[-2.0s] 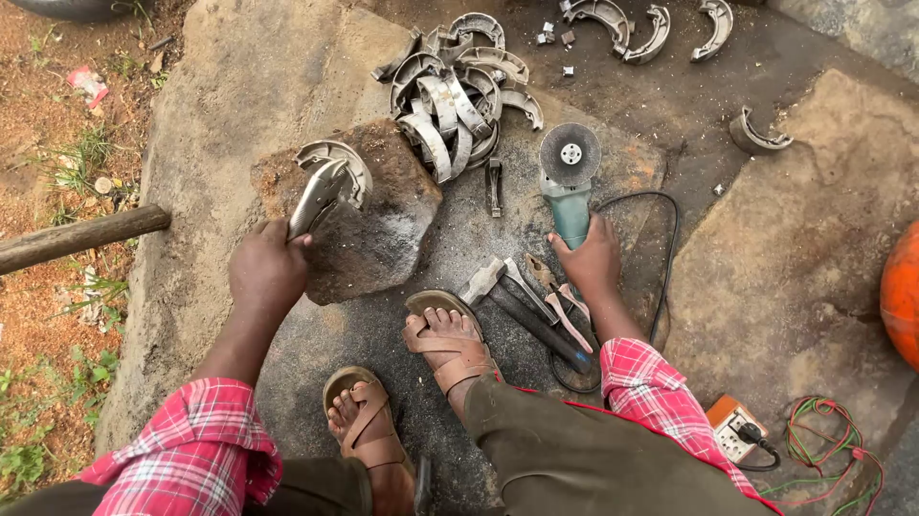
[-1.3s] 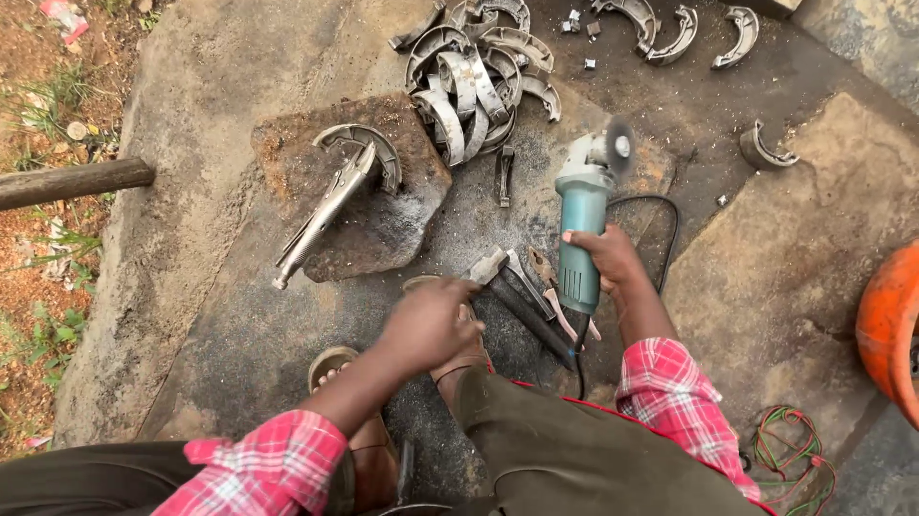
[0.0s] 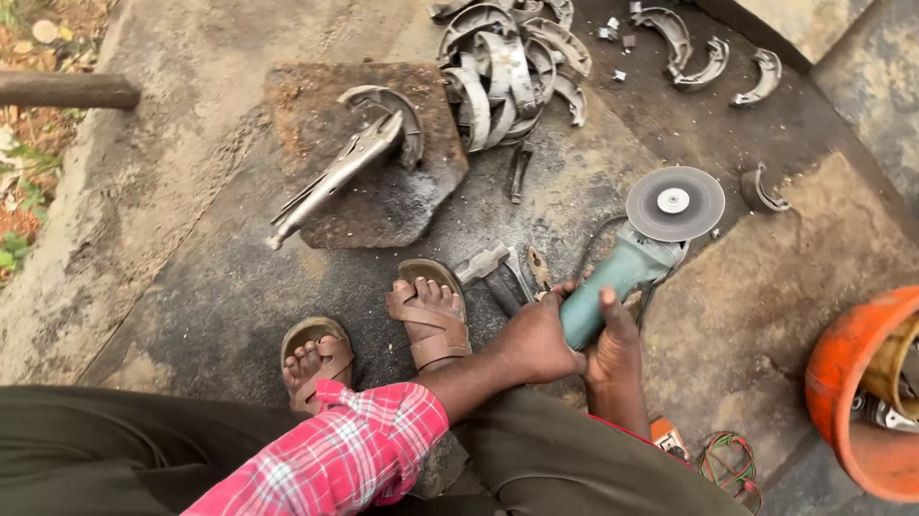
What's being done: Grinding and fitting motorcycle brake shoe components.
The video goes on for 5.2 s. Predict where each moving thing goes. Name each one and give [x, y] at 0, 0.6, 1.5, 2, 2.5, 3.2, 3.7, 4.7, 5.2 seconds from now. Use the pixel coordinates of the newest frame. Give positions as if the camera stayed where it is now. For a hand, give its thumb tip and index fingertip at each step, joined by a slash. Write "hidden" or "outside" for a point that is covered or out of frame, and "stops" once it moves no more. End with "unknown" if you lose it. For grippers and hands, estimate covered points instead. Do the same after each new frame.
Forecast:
teal angle grinder: [633, 261] [521, 191] [513, 183] [518, 178] [521, 176] [521, 176] [518, 174] stops
curved metal brake shoe: [398, 107] [383, 103] [373, 100] stops
left hand: [576, 354]/[553, 296] [349, 194]/[281, 138] [340, 196]/[283, 141] [331, 200]/[286, 140] stops
right hand: [608, 295]/[590, 281] [515, 237]/[527, 202] [508, 235]/[522, 200] [515, 231]/[530, 197] [520, 229]/[535, 192] [520, 227]/[534, 192] [515, 225]/[530, 190] [506, 229]/[517, 196] [509, 226]/[519, 192]

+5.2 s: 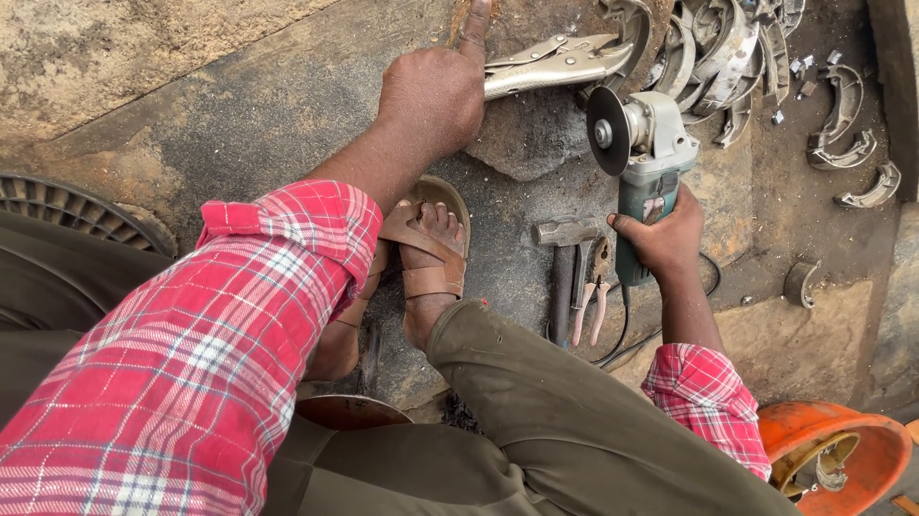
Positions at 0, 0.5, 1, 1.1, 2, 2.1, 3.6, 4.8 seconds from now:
left hand: [461, 91]/outside [460, 92]/outside [456, 95]/outside [458, 93]/outside [455, 96]/outside [457, 94]/outside [493, 101]/[465, 2] [491, 97]/[463, 9]

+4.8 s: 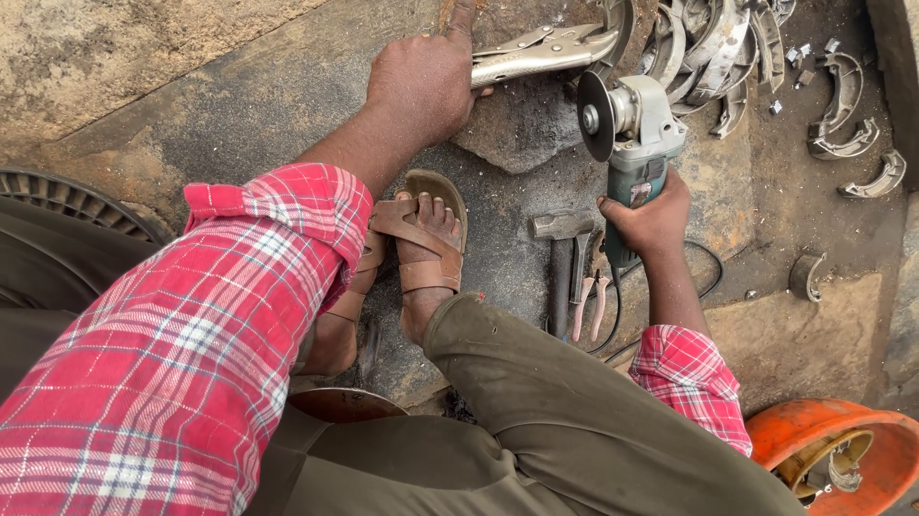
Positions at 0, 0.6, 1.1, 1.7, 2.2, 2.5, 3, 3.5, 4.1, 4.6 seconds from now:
left hand: [486, 88]/[456, 1] [484, 90]/[454, 0] [485, 91]/[454, 1] [485, 91]/[449, 27] [484, 88]/[445, 28] [485, 88]/outside [490, 93]/[451, 39] [486, 87]/[452, 15] [486, 87]/[450, 27] [484, 87]/outside

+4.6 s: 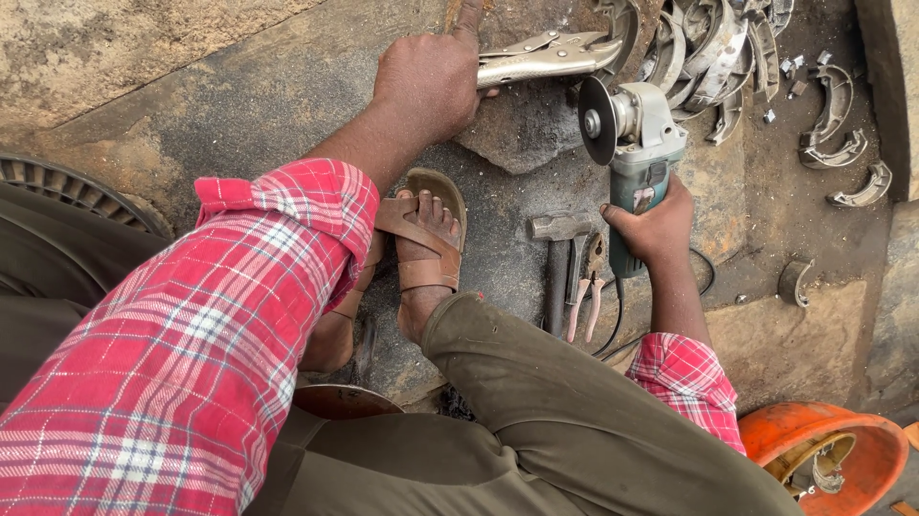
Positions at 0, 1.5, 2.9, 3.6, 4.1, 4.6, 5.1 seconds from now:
teal angle grinder: [640, 162] [633, 167] [634, 164] [635, 165] [624, 171] [625, 235] [632, 236]
curved metal brake shoe: [627, 23] [620, 29] [620, 26] [620, 27] [610, 25] [610, 37] [627, 18]
left hand: [489, 91]/[463, 0] [488, 94]/outside [487, 94]/[458, 1] [486, 94]/outside [484, 99]/outside [492, 97]/outside [516, 87]/outside
right hand: [606, 210]/[636, 183] [600, 212]/[627, 187] [598, 210]/[627, 184] [600, 212]/[627, 185] [599, 219]/[625, 191] [667, 252]/[614, 234] [631, 249]/[610, 237]

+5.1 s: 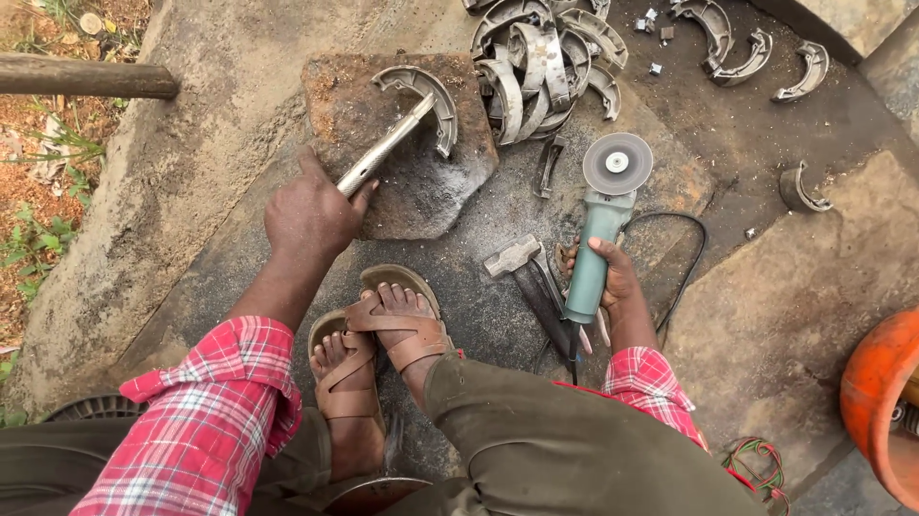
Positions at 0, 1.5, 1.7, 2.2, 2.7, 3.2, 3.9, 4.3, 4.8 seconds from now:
teal angle grinder: [603, 226] [608, 234] [623, 224] stops
silver locking pliers: [385, 146] [183, 274] [183, 260] [185, 260] [234, 253] [252, 239] [441, 290] [488, 452] [391, 418]
curved metal brake shoe: [431, 92] [417, 115] [417, 115] [480, 129] [783, 54] stops
curved metal brake shoe: [553, 66] [553, 66] [553, 66] [553, 66] [515, 38] [466, 133] [465, 332] [400, 400] [90, 189]
left hand: [372, 189]/[297, 150] [192, 318]/[217, 325] [194, 302]/[222, 309] [195, 295]/[221, 297] [235, 303]/[250, 313] [257, 288]/[248, 241] [315, 442]/[371, 390] [324, 472]/[405, 433] [39, 263]/[97, 269]
right hand: [594, 243]/[579, 239] [596, 252]/[607, 248] [552, 242]/[575, 224] [495, 135]/[496, 127] [471, 96]/[497, 71] [495, 162]/[492, 132] [515, 362]/[468, 291] outside/[383, 353] [341, 484]/[361, 311]

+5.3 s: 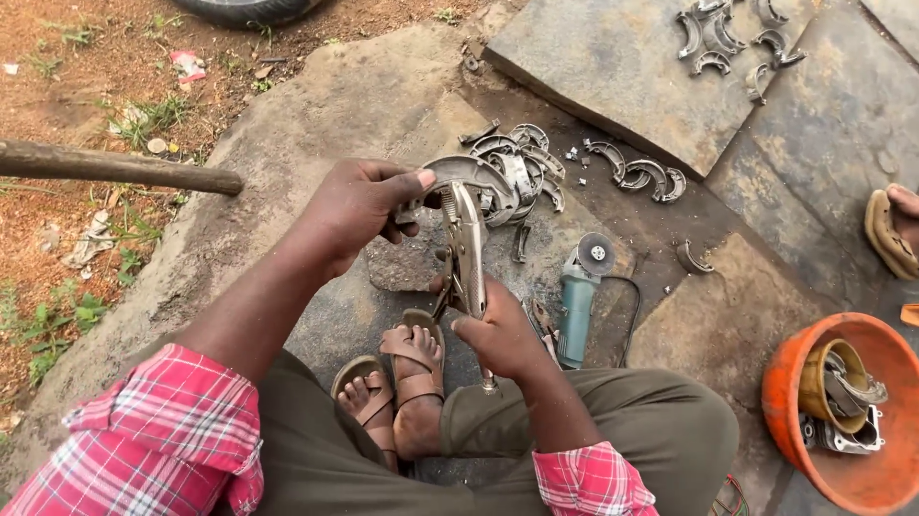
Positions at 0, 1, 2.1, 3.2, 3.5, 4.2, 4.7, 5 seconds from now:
silver locking pliers: [467, 265] [470, 261] [542, 252] [514, 246] [449, 243] [552, 235] stops
curved metal brake shoe: [462, 172] [468, 181] [586, 171] [538, 169] [445, 179] [601, 160] [613, 158] [604, 149]
left hand: [427, 175]/[433, 192] [443, 187]/[447, 199] [450, 338]/[479, 353] [444, 320]/[438, 357] [437, 193]/[435, 175] [479, 321]/[492, 338] [460, 309]/[479, 343] [461, 302]/[469, 350]
right hand: [458, 325]/[441, 284] [444, 301]/[444, 278] [496, 258]/[508, 230] [479, 245]/[483, 231] [419, 266]/[433, 257] [506, 227]/[514, 219] [517, 229]/[526, 221] [515, 227]/[522, 221]

